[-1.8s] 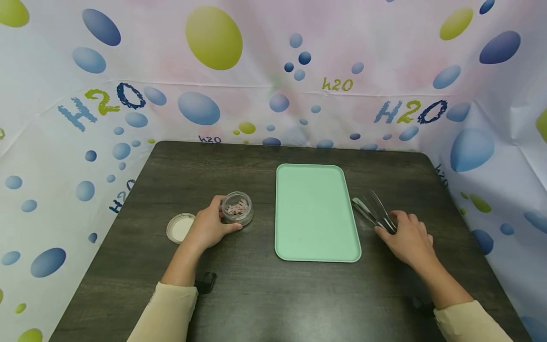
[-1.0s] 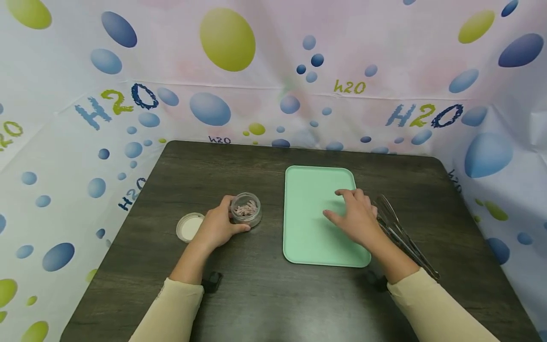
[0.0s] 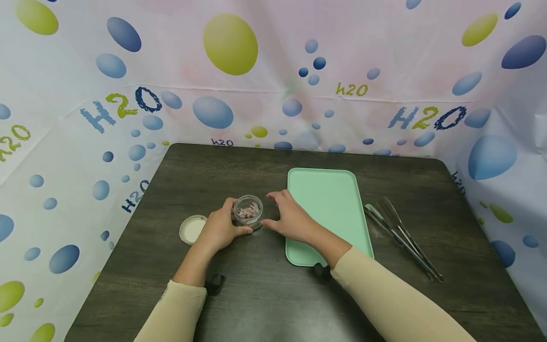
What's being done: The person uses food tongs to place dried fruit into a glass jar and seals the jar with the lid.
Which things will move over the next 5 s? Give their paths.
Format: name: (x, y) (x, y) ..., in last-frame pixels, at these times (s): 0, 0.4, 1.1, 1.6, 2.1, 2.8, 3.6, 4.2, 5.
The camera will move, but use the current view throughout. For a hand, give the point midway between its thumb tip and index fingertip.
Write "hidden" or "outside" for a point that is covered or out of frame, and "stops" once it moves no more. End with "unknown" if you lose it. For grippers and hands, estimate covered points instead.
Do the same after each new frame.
clear glass jar with dried fruit: (249, 212) (248, 211) (249, 212) (249, 212) (250, 212) (249, 213) (249, 213) (256, 212) (261, 215)
round cream jar lid: (194, 230) (194, 230) (194, 230) (194, 230) (194, 230) (195, 231) (196, 231) (207, 226) (231, 217)
left hand: (244, 216) (244, 215) (244, 216) (234, 219) (211, 222) (195, 232) (194, 233) (205, 227) (229, 214)
right hand: (263, 209) (251, 210) (250, 211) (250, 210) (251, 210) (251, 211) (252, 212) (258, 210) (261, 214)

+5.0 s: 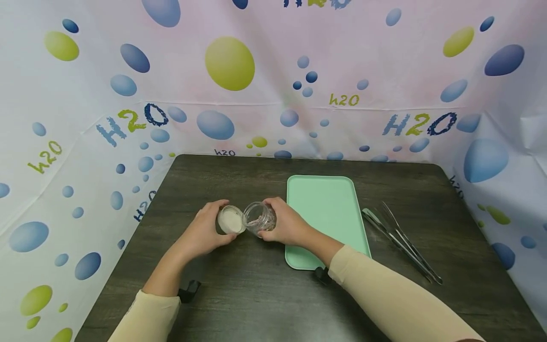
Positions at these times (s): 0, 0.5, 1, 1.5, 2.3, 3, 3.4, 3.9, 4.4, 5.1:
clear glass jar with dried fruit: (261, 219) (265, 219) (265, 221) (266, 222) (267, 224) (268, 228) stops
round cream jar lid: (231, 220) (243, 219) (251, 219) (254, 220) (254, 223) (255, 225) stops
left hand: (230, 218) (243, 217) (250, 214) (253, 213) (255, 219) (257, 223) (253, 219) (257, 223) (257, 229) (254, 225)
right hand: (260, 217) (262, 219) (262, 222) (262, 223) (261, 227) stops

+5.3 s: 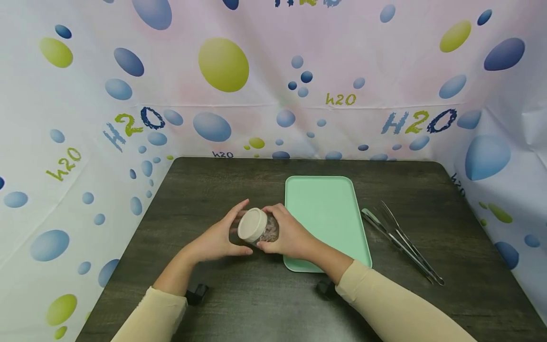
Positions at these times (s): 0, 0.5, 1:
round cream jar lid: (252, 225) (253, 216) (260, 216)

